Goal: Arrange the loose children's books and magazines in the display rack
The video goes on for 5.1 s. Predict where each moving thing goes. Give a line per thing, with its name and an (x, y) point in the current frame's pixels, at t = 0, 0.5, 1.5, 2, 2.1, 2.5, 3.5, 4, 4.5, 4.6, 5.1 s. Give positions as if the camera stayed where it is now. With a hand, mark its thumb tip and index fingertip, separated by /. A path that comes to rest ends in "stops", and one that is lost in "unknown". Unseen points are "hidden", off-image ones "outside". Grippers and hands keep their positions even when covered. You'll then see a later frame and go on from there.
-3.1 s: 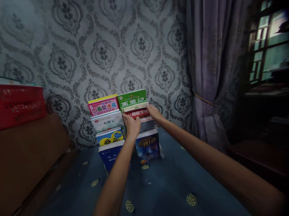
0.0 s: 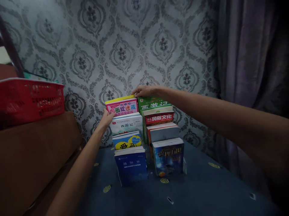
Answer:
right hand: (132, 100)/(131, 101) (132, 100)/(132, 101) (134, 94)/(139, 98) (155, 99)/(154, 97) (158, 100)/(154, 96) (163, 99)/(167, 94) (165, 100)/(164, 102) (161, 92)/(162, 96) (161, 93)/(157, 94) (161, 93)/(157, 95) (164, 85)/(164, 90)

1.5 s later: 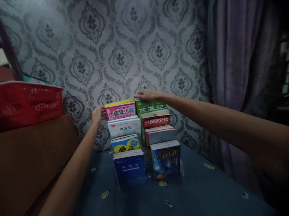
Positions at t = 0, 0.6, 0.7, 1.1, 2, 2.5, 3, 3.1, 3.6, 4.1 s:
brown-bordered picture puzzle book: hidden hidden hidden hidden hidden (154, 98) (154, 97) (154, 97) (154, 95) (190, 71)
left hand: (101, 105)/(104, 108) (138, 102)/(139, 99) (140, 103)/(139, 102) (140, 104)/(140, 103) (140, 104)/(143, 103) (143, 105)/(143, 103) (144, 107)/(143, 103) (144, 107)/(143, 103) (140, 107)/(141, 103) (141, 105)/(138, 103)
right hand: (133, 98)/(137, 102) (153, 103)/(151, 101) (155, 103)/(152, 100) (160, 103)/(164, 98) (162, 103)/(161, 105) (158, 96)/(159, 100) (158, 97)/(155, 97) (158, 97)/(155, 98) (161, 90)/(161, 94) (210, 63)/(205, 67)

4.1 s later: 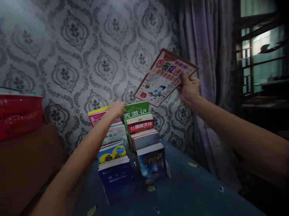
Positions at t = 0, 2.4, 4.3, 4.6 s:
brown-bordered picture puzzle book: (165, 78) (143, 106) hidden hidden
right hand: (180, 71)/(177, 75) (147, 113)/(148, 113) (141, 129)/(137, 123) (140, 129)/(137, 123)

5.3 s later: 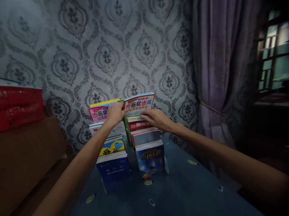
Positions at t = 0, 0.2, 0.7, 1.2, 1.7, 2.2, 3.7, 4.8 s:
left hand: (128, 109)/(124, 111) (128, 108)/(124, 110) (123, 106)/(120, 96) (125, 104)/(125, 99) (127, 106)/(124, 106) (107, 107)/(103, 99) (93, 103)/(89, 100) (98, 132)/(94, 130)
right hand: (141, 116)/(142, 118) (148, 108)/(151, 110) (144, 117)/(142, 111) unknown

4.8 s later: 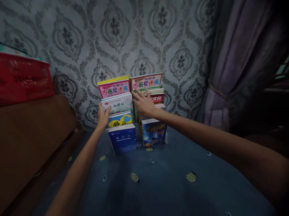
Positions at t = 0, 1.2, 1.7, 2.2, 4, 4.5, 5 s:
left hand: (110, 107)/(106, 105) (144, 116)/(140, 106) (150, 107)/(135, 101) (148, 108)/(134, 104) (107, 107)/(103, 102) (110, 108)/(104, 100) (113, 112)/(114, 100)
right hand: (136, 103)/(131, 102) (159, 97)/(163, 89) (159, 101)/(157, 101) (160, 102)/(158, 103) unknown

